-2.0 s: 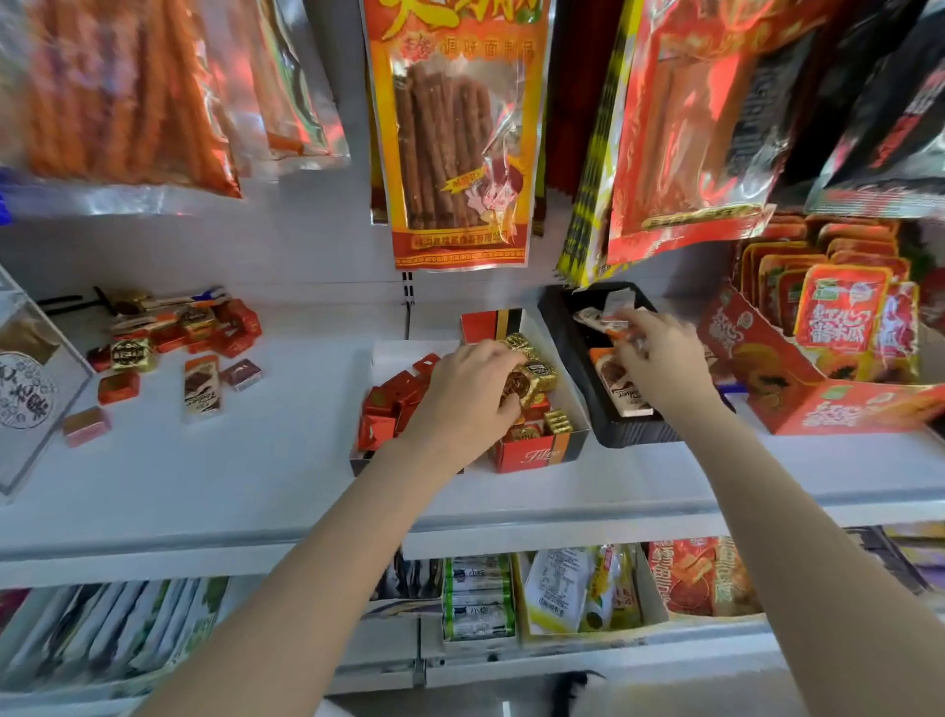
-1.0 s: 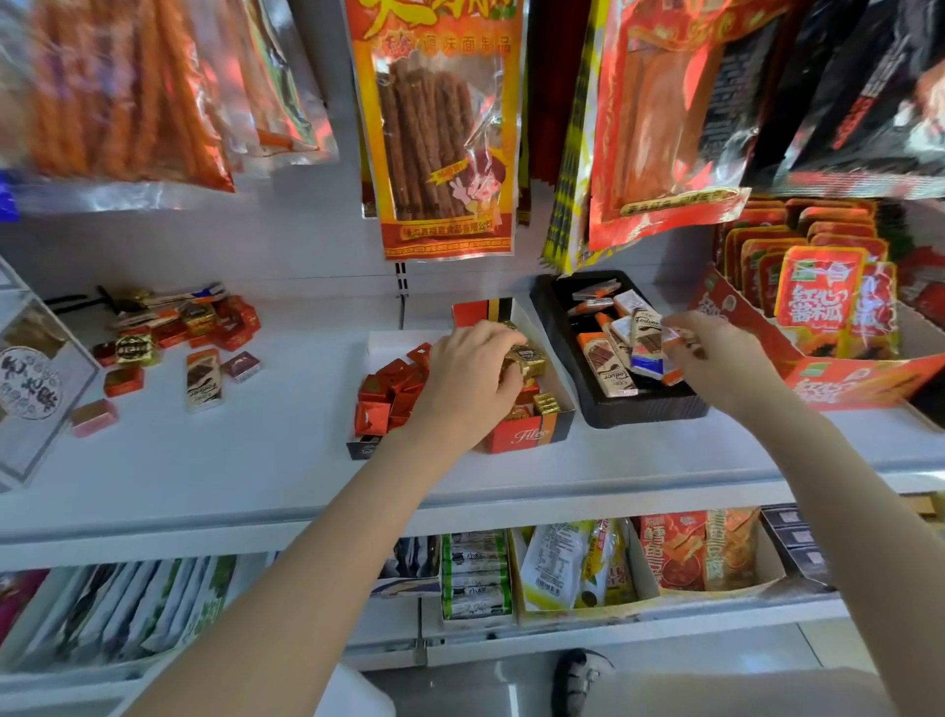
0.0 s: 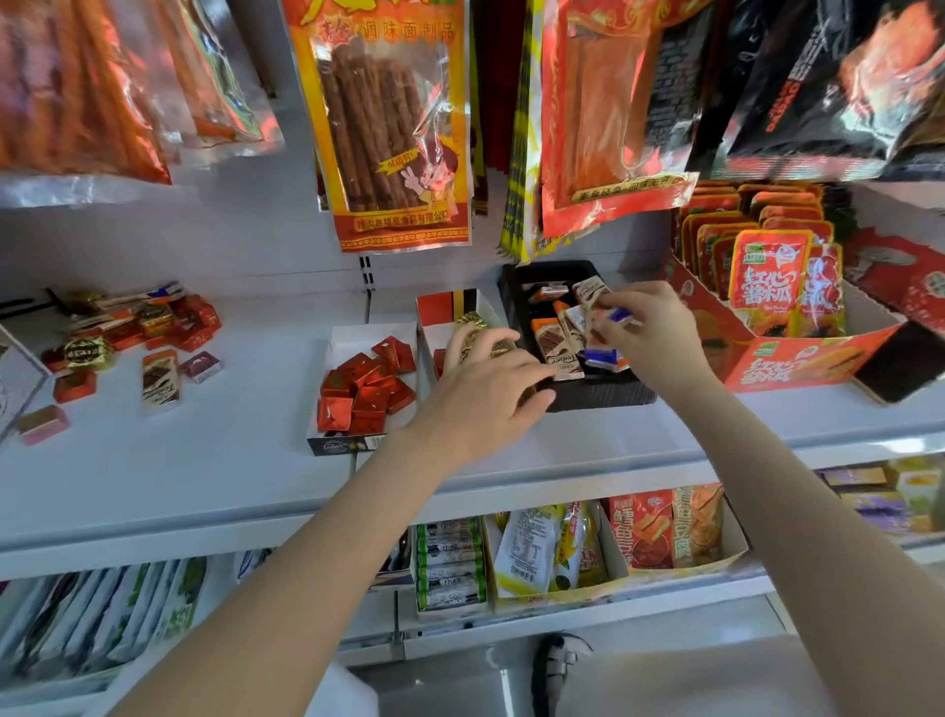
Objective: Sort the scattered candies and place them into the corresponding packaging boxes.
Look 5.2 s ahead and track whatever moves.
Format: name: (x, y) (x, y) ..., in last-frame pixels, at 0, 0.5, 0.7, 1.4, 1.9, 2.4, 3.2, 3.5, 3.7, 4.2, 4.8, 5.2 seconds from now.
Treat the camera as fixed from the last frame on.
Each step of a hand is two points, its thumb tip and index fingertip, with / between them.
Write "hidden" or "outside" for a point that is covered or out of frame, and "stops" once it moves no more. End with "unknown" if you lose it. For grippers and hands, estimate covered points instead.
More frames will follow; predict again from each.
pink square candy: (201, 365) (201, 365) (201, 365) (180, 373) (206, 378) (296, 364) (370, 392) (367, 384) stops
orange and cream chocolate bar: (160, 378) (160, 378) (160, 378) (160, 378) (160, 378) (160, 378) (160, 378) (160, 378) (160, 378) (160, 378) (138, 454) (81, 457)
handful of red candies: (195, 321) (195, 321) (195, 321) (192, 324) (310, 336) (474, 327) (475, 320) stops
red square candy: (75, 386) (75, 386) (75, 386) (75, 386) (75, 386) (75, 386) (75, 386) (75, 386) (75, 386) (75, 386) (178, 398) (187, 396)
white and orange chocolate bar: hidden hidden hidden hidden hidden hidden hidden hidden hidden hidden (161, 338) (176, 362)
white and blue chocolate bar: hidden hidden hidden hidden hidden hidden hidden hidden hidden hidden (186, 314) (225, 323)
red square candy: hidden hidden hidden hidden (155, 337) (155, 337) (155, 337) (155, 337) (166, 339) (193, 344) (225, 349) (247, 375)
red square candy: hidden hidden hidden hidden (179, 306) (179, 306) (179, 306) (179, 306) (179, 306) (205, 315) (237, 326) (259, 333)
left hand: (553, 384)/(560, 361) (491, 343)/(498, 333) (401, 341)/(414, 331) (165, 414)/(188, 391) (202, 391)/(211, 354) (300, 368)/(292, 331) (370, 400)/(387, 364) (304, 366)/(321, 333) (181, 379)/(183, 338) (138, 412)/(123, 385) (133, 442)/(166, 415) (172, 405)/(173, 382)
right hand: (599, 312)/(602, 292) (570, 293)/(567, 286) (483, 323)/(475, 313) (173, 343)/(161, 317) (276, 371)/(271, 326) (454, 348)/(448, 304) (437, 359)/(422, 317) (386, 347)/(367, 321) (305, 357)/(283, 329) (132, 340)/(99, 295) (242, 363)/(195, 330) (231, 361)/(244, 340)

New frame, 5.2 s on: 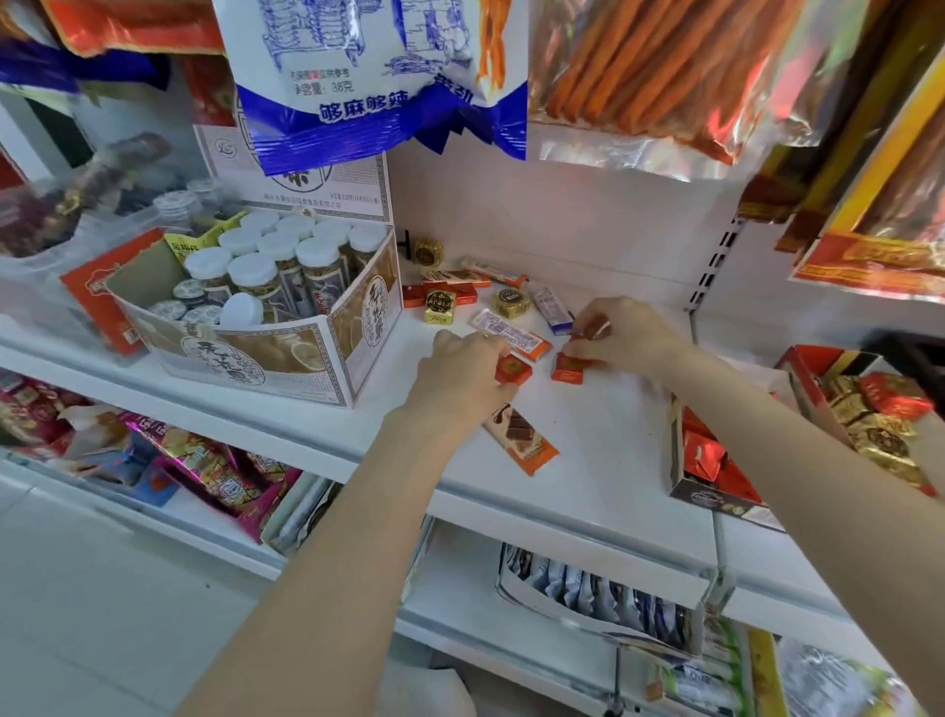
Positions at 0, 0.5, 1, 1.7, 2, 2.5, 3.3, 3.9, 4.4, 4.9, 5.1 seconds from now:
orange and cream chocolate bar: (520, 436) (520, 436) (520, 436) (520, 436) (544, 446) (572, 440) (819, 367) outside outside outside outside
red square candy: (511, 370) (519, 370) (638, 381) (694, 367) stops
white and orange chocolate bar: (509, 334) (509, 334) (509, 334) (509, 334) (509, 334) (509, 334) (578, 344) outside outside outside outside
red square candy: (569, 367) (567, 372) (738, 382) hidden hidden hidden hidden hidden hidden hidden hidden
red square candy: (594, 328) (604, 388) (799, 372) hidden hidden hidden hidden hidden hidden hidden hidden
left hand: (515, 378)/(512, 353) (522, 373)/(529, 344) (649, 395)/(653, 361) (657, 385)/(675, 348) (475, 424)/(517, 398) (494, 357)/(494, 316) (580, 360)/(603, 317) outside outside outside outside
right hand: (561, 349)/(571, 329) (584, 389)/(547, 353) (754, 385)/(746, 342) (841, 390)/(799, 346) (762, 390)/(720, 362) (563, 442)/(554, 384) (794, 339)/(779, 330) outside outside outside outside

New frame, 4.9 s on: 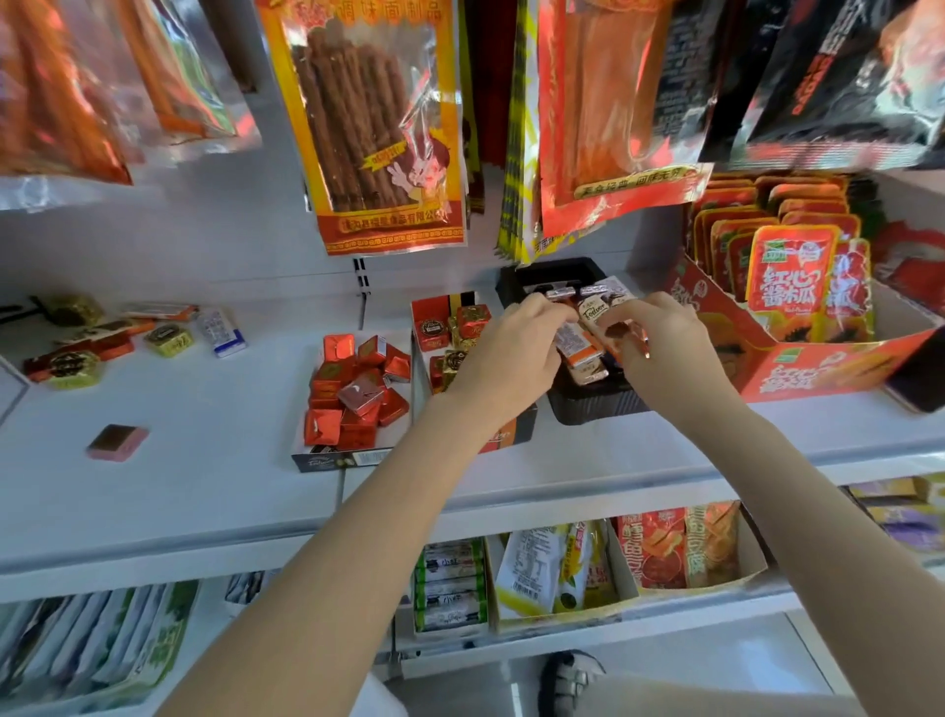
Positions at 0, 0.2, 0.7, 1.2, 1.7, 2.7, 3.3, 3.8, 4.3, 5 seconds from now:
pink square candy: (117, 442) (117, 442) (113, 427) (110, 413) (141, 415) (311, 377) (362, 392) hidden hidden (378, 383)
orange and cream chocolate bar: (605, 318) (596, 321) (569, 332) hidden hidden hidden hidden hidden hidden hidden
gold square candy: (74, 370) (74, 370) (74, 370) (126, 381) (177, 393) (475, 321) hidden hidden hidden hidden
gold square candy: (168, 340) (168, 340) (168, 340) (172, 357) (250, 401) (461, 325) hidden hidden hidden hidden
white and orange chocolate bar: (577, 346) (559, 336) stops
white and blue chocolate bar: (220, 331) (220, 331) (220, 331) (220, 331) (220, 331) (220, 331) (220, 331) (220, 331) (237, 354) (264, 389)
white and orange chocolate bar: (160, 312) (160, 312) (160, 312) (160, 312) (160, 312) (160, 312) (160, 312) (160, 312) (147, 312) (197, 408)
orange and cream chocolate bar: (106, 330) (106, 330) (106, 330) (106, 330) (106, 330) (106, 330) (106, 330) (118, 329) (130, 329) (134, 452)
red square candy: (114, 347) (114, 347) (114, 347) (114, 347) (114, 347) (114, 347) (114, 347) (118, 346) (122, 345) (148, 465)
left hand: (555, 334)/(577, 302) (490, 326)/(511, 300) (180, 408)/(201, 368) (128, 409)/(103, 355) (162, 427)/(176, 411) (316, 392)/(308, 354) (279, 384)/(299, 354) (130, 370)/(114, 326) (113, 361)/(101, 329) (127, 476)/(110, 458)
right hand: (634, 333)/(602, 324) (595, 321)/(562, 302) (291, 348)/(260, 323) (158, 363)/(161, 359) (216, 418)/(188, 362) (460, 337)/(474, 296) (380, 406)/(354, 406) (233, 359)/(210, 327) (165, 343)/(152, 316) (244, 400)/(246, 360)

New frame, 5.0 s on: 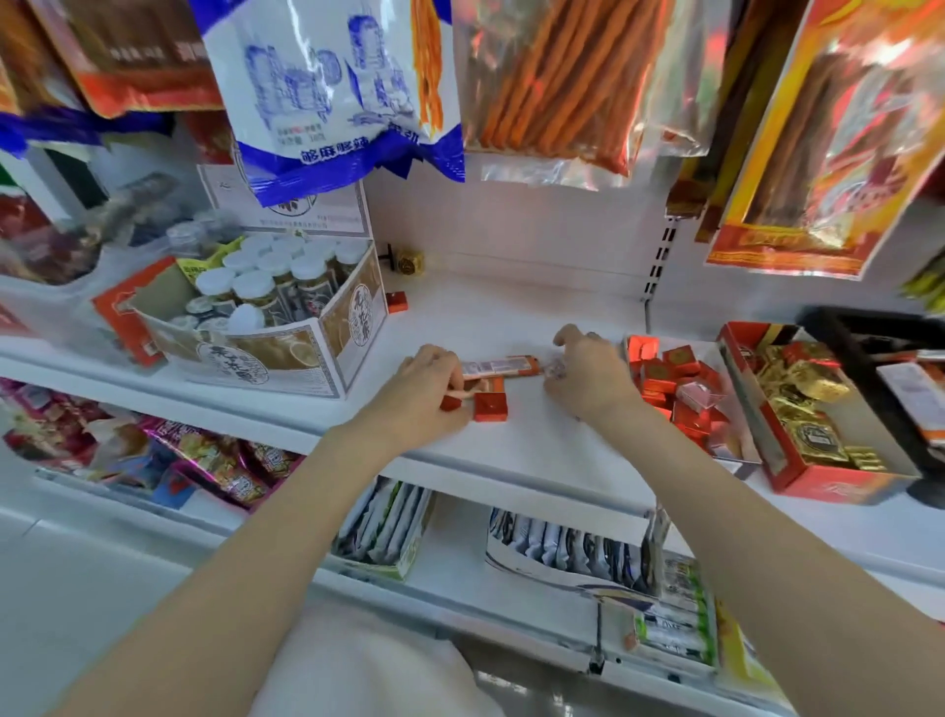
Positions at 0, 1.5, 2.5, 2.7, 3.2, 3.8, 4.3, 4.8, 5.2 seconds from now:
white and blue chocolate bar: (558, 367) (682, 366) outside outside outside outside outside outside outside
white and orange chocolate bar: (499, 367) (626, 345) (884, 375) (902, 378) outside outside hidden hidden hidden
orange and cream chocolate bar: (470, 390) (507, 387) (731, 336) (707, 302) (903, 366) outside outside (921, 379) (920, 378)
left hand: (473, 409)/(461, 390) (481, 384)/(486, 359) (720, 354)/(705, 341) (694, 332)/(686, 326) (874, 358)/(867, 342) (919, 366)/(929, 343) (908, 387)/(915, 363) (907, 423)/(877, 418) (917, 431)/(888, 438)
right hand: (554, 372)/(558, 338) (639, 380)/(628, 353) (940, 408)/(923, 393) outside/(941, 397) outside outside outside outside outside

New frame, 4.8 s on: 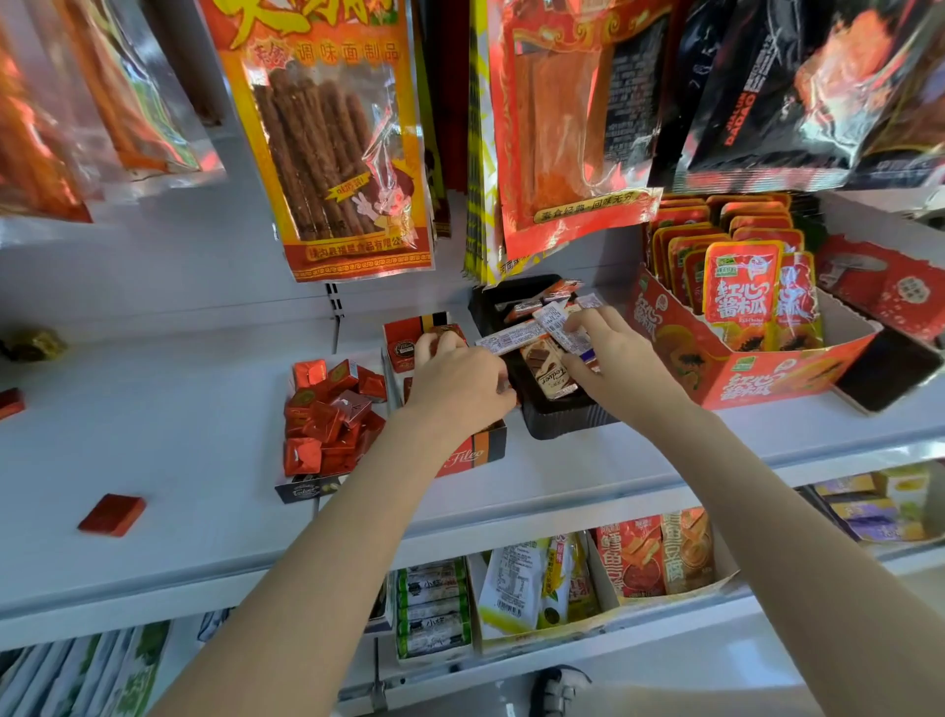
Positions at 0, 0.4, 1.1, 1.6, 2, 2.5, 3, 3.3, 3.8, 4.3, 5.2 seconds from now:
white and blue chocolate bar: (564, 331) (549, 348) (555, 318) (555, 311) stops
orange and cream chocolate bar: (511, 339) (505, 338) (496, 332) (497, 330) (501, 329) (498, 328) (505, 329) (534, 321) hidden hidden hidden
orange and cream chocolate bar: hidden hidden hidden (592, 328) (606, 338) (531, 318) (602, 372) (596, 363) (596, 352) hidden hidden
left hand: (511, 378)/(504, 377) (515, 383)/(511, 393) (492, 388)/(504, 379) (506, 396)/(512, 385) (498, 364)/(503, 367) (483, 335)/(489, 317) (483, 343)/(488, 313) (514, 319)/(516, 307) (557, 367)/(585, 337) (424, 362)/(448, 350) (53, 423)/(39, 428)
right hand: (560, 354)/(563, 324) (566, 367)/(562, 340) (560, 344)/(566, 309) (593, 333)/(586, 327) (514, 414)/(518, 367) (565, 337)/(562, 324) (622, 367)/(604, 356) (600, 360)/(595, 338) (617, 370)/(603, 356) (536, 342)/(516, 321) (83, 357)/(6, 329)

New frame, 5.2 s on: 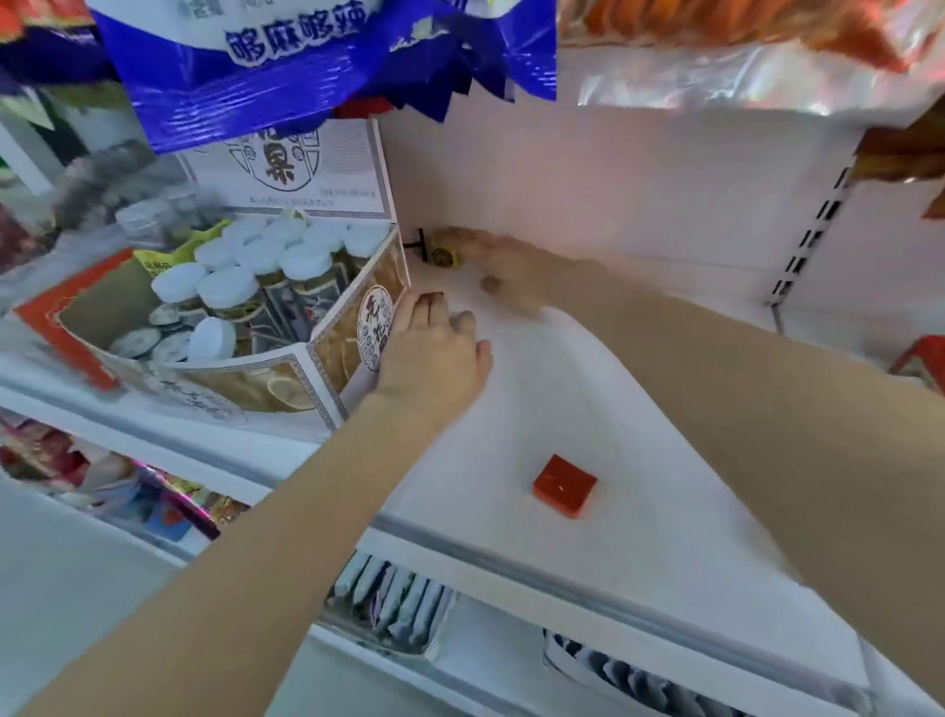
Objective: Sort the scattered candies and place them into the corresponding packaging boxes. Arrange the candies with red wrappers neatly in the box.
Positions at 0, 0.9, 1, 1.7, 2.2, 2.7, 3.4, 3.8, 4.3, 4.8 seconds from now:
red square candy: (564, 485) (564, 480) (598, 464) hidden hidden hidden hidden hidden hidden hidden
red square candy: hidden (459, 449) (468, 447) (927, 486) outside (915, 467) (915, 467) hidden hidden hidden
gold square candy: (444, 253) hidden hidden outside outside outside outside outside outside hidden
red square candy: (886, 541) (886, 541) (886, 541) (886, 541) (886, 541) (886, 541) (876, 550) (904, 593) (900, 586) (869, 575)
left hand: (483, 342)/(449, 337) (490, 485)/(482, 442) (512, 478)/(490, 441) outside outside (897, 557)/(880, 491) (879, 541)/(878, 510) (890, 595)/(897, 568) (874, 568)/(886, 558) (879, 538)/(898, 532)
right hand: (491, 276)/(442, 231) (534, 510)/(562, 469) (576, 472)/(607, 451) outside outside outside (942, 540)/(917, 484) (911, 562)/(929, 511) outside outside/(925, 427)

